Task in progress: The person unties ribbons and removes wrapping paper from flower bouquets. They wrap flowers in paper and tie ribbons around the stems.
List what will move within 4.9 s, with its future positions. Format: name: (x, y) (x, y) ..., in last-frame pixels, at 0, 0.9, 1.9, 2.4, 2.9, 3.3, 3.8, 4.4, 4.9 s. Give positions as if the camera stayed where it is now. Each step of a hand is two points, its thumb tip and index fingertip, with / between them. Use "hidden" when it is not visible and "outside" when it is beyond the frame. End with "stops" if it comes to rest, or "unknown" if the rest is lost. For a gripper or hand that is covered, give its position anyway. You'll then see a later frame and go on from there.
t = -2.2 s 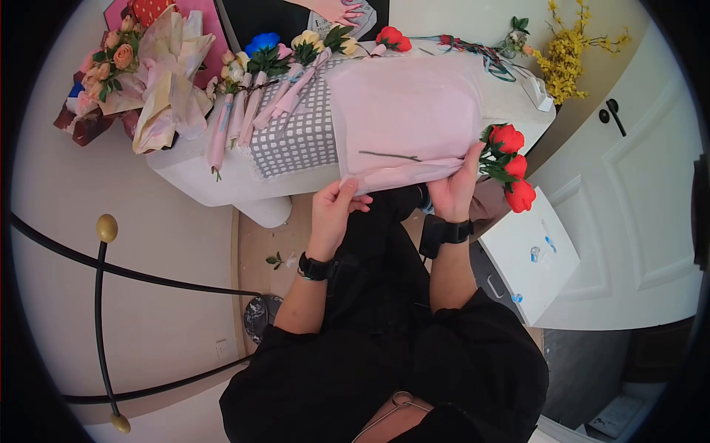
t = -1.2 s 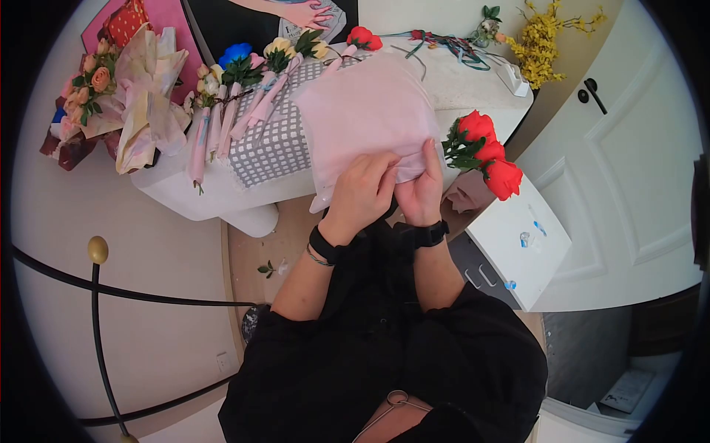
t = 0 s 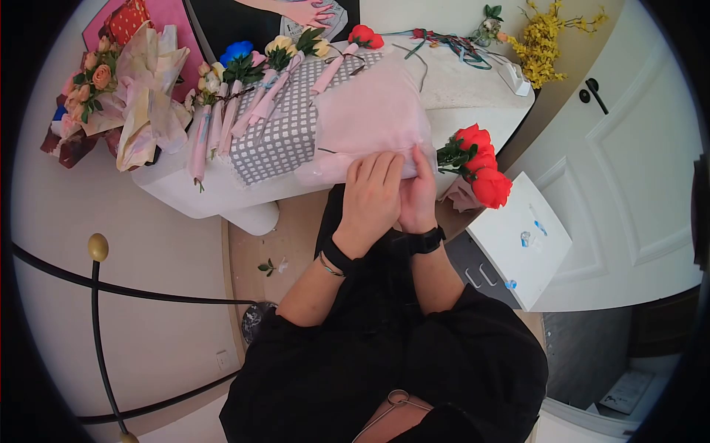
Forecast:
bunch of three red roses: (468, 163) (477, 165) (489, 162) (495, 168) (494, 165) (487, 160) (490, 161) (484, 152) (481, 148)
pink wrapping paper sheet: (372, 124) (374, 130) (395, 136) (399, 133) (402, 143) (396, 147) (403, 162) stops
left hand: (393, 181)/(399, 158) (398, 187)/(416, 170) (372, 198)/(371, 187) (391, 182)/(395, 169) (393, 179)/(384, 171) (385, 182)/(382, 171) (395, 201)/(380, 182) (374, 195)/(369, 191) (380, 194)/(374, 186)
right hand: (416, 148)/(402, 145) (429, 163)/(416, 161) (458, 145)/(436, 130) (456, 149)/(441, 134) (456, 152)/(439, 132) (445, 150)/(437, 135) (431, 160)/(423, 145) (449, 144)/(430, 138) (445, 148)/(430, 139)

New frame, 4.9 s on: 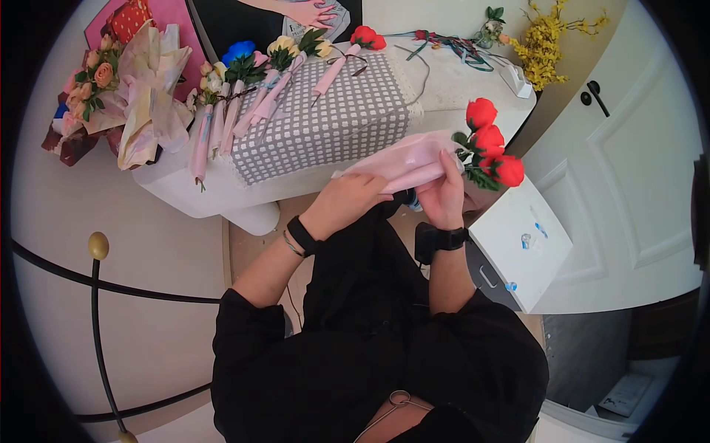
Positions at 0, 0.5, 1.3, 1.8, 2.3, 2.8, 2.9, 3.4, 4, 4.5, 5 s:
bunch of three red roses: (483, 150) (489, 150) (451, 128) (439, 140) (452, 139) (448, 142) (452, 144) (446, 133) (468, 176) (446, 134) (442, 131)
pink wrapping paper sheet: (402, 166) (403, 172) (385, 213) (397, 200) (400, 237) (392, 192) (392, 191) (394, 193) (401, 234) (390, 191) (385, 191)
left hand: (382, 195)/(375, 187) (373, 202)/(370, 189) (365, 189)/(387, 201) (401, 223)/(399, 207) (401, 246)/(414, 236) (387, 208)/(378, 202) (385, 204)/(378, 198) (391, 212)/(384, 208) (399, 263)/(400, 266) (386, 205)/(380, 201) (383, 205)/(374, 203)
right hand: (446, 150)/(432, 141) (437, 151)/(433, 147) (421, 163)/(406, 155) (412, 171)/(386, 170) (430, 189)/(416, 187) (412, 163)/(402, 155) (415, 162)/(406, 152) (416, 164)/(410, 161) (444, 223)/(411, 207) (411, 162)/(399, 155) (406, 166)/(401, 161)

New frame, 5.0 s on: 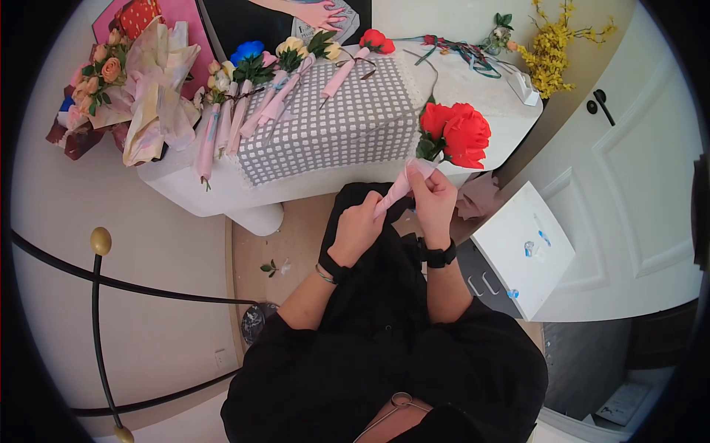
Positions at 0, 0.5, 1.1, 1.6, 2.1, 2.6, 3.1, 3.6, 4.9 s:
bunch of three red roses: (450, 137) (460, 134) (336, 80) (339, 86) (419, 135) (418, 125) (424, 111) (457, 227) (363, 84)
pink wrapping paper sheet: (392, 196) (396, 196) (326, 163) (326, 160) (364, 203) (373, 184) (364, 186) (389, 232) (328, 149)
grey ribbon: (436, 72) (436, 72) (436, 72) (415, 107) (369, 253) (365, 242) (365, 245) (355, 250) (483, 185)
left hand: (389, 210)/(381, 208) (398, 215)/(384, 212) (327, 191)/(336, 201) (328, 188)/(327, 197) (365, 208)/(352, 196) (361, 209)/(355, 204) (358, 216)/(358, 225) (363, 243)/(352, 239) (327, 172)/(328, 170)
right hand: (414, 171)/(409, 166) (405, 181)/(396, 182) (420, 117)/(413, 102) (394, 165)/(395, 163) (360, 171)/(363, 172) (363, 202)/(355, 184) (389, 216)/(383, 217) (437, 183)/(424, 183) (536, 181)/(527, 179)

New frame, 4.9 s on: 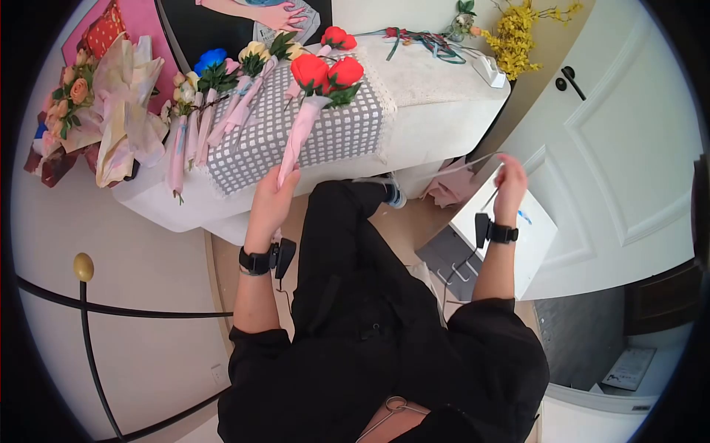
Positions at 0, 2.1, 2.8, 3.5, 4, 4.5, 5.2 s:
bunch of three red roses: (324, 81) (152, 125) (233, 50) (271, 61) (261, 87) (276, 93) (292, 99)
pink wrapping paper sheet: (294, 150) (167, 183) (223, 132) (248, 146) (245, 157) (250, 159) (264, 159)
grey ribbon: (455, 169) (403, 1) (338, 51) (338, 51) (371, 82) (443, 90) hidden
left hand: (296, 173)/(296, 171) (186, 202)/(188, 199) (234, 153)/(230, 149) (255, 175)/(209, 147) (247, 191)/(204, 160) (246, 191)/(211, 160) (258, 193)/(226, 160)
right hand: (509, 160)/(499, 159) (465, 19)/(459, 19) (315, 103)/(304, 103) (274, 160)/(271, 164) (424, 34)/(405, 28) (509, 107)/(504, 106) (508, 119)/(515, 97)

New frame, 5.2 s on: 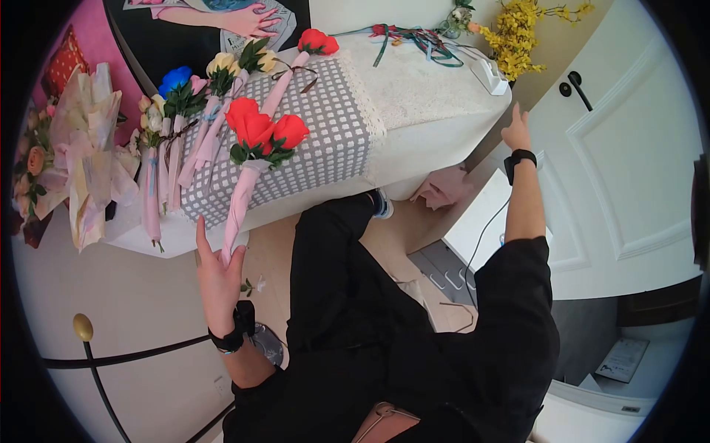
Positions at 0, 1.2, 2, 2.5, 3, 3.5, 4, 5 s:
bunch of three red roses: (262, 135) (289, 135) (319, 129) (364, 190) (358, 179) (412, 188) (446, 294) (331, 134)
pink wrapping paper sheet: (237, 210) (254, 201) (287, 201) (309, 260) (309, 254) (321, 266) (360, 296) (305, 235)
dark green ribbon: (382, 50) (385, 51) outside (281, 238) (305, 269) (314, 278) (344, 299) (315, 250)
left hand: (236, 250)/(197, 218) (250, 226)/(217, 197) (275, 236)/(241, 198) (298, 280)/(286, 254) (302, 278)/(289, 249) (314, 304)/(314, 304) (339, 319)/(330, 311) (317, 267)/(328, 253)
right hand: (509, 131)/(518, 107) (380, 29)/(382, 36) (469, 11)/outside (321, 229)/(304, 225) (318, 284)/(300, 263) (333, 276)/(329, 275) (374, 292)/(374, 287) (336, 269)/(334, 274)

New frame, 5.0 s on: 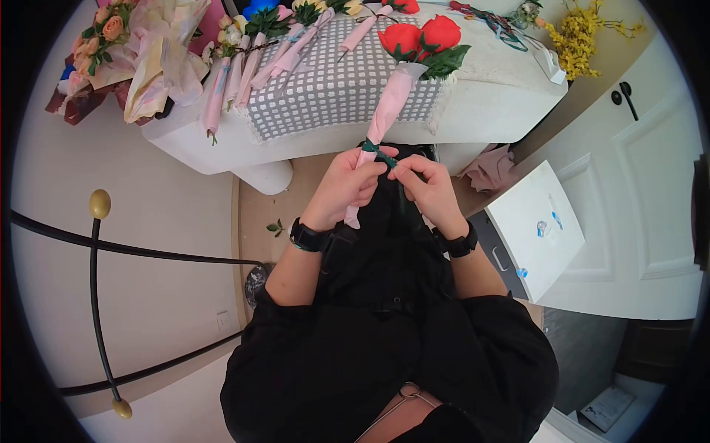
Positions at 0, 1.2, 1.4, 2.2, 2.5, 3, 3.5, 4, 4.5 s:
bunch of three red roses: (422, 47) (419, 54) (410, 53) (410, 70) (419, 68) (425, 69) (414, 62) (398, 56) (435, 28)
pink wrapping paper sheet: (377, 131) (382, 135) (377, 134) (374, 139) (381, 141) (385, 145) (382, 141) (371, 135) (403, 82)
dark green ribbon: (379, 154) (385, 156) (382, 156) (379, 168) (390, 169) (396, 171) (394, 169) (387, 169) (397, 103)
left hand: (381, 163)/(394, 156) (378, 166)/(380, 158) (375, 163)/(378, 157) (372, 170)/(373, 165) (378, 168)/(382, 164) (379, 172)/(384, 177) (384, 174)/(388, 165) (379, 173)/(377, 169) (388, 98)/(382, 98)
right hand: (397, 175)/(393, 180) (401, 160)/(400, 153) (397, 165)/(397, 156) (387, 193)/(385, 171) (384, 181)/(388, 175) (395, 169)/(402, 169) (393, 173)/(394, 169) (394, 177)/(394, 167) (406, 108)/(398, 106)

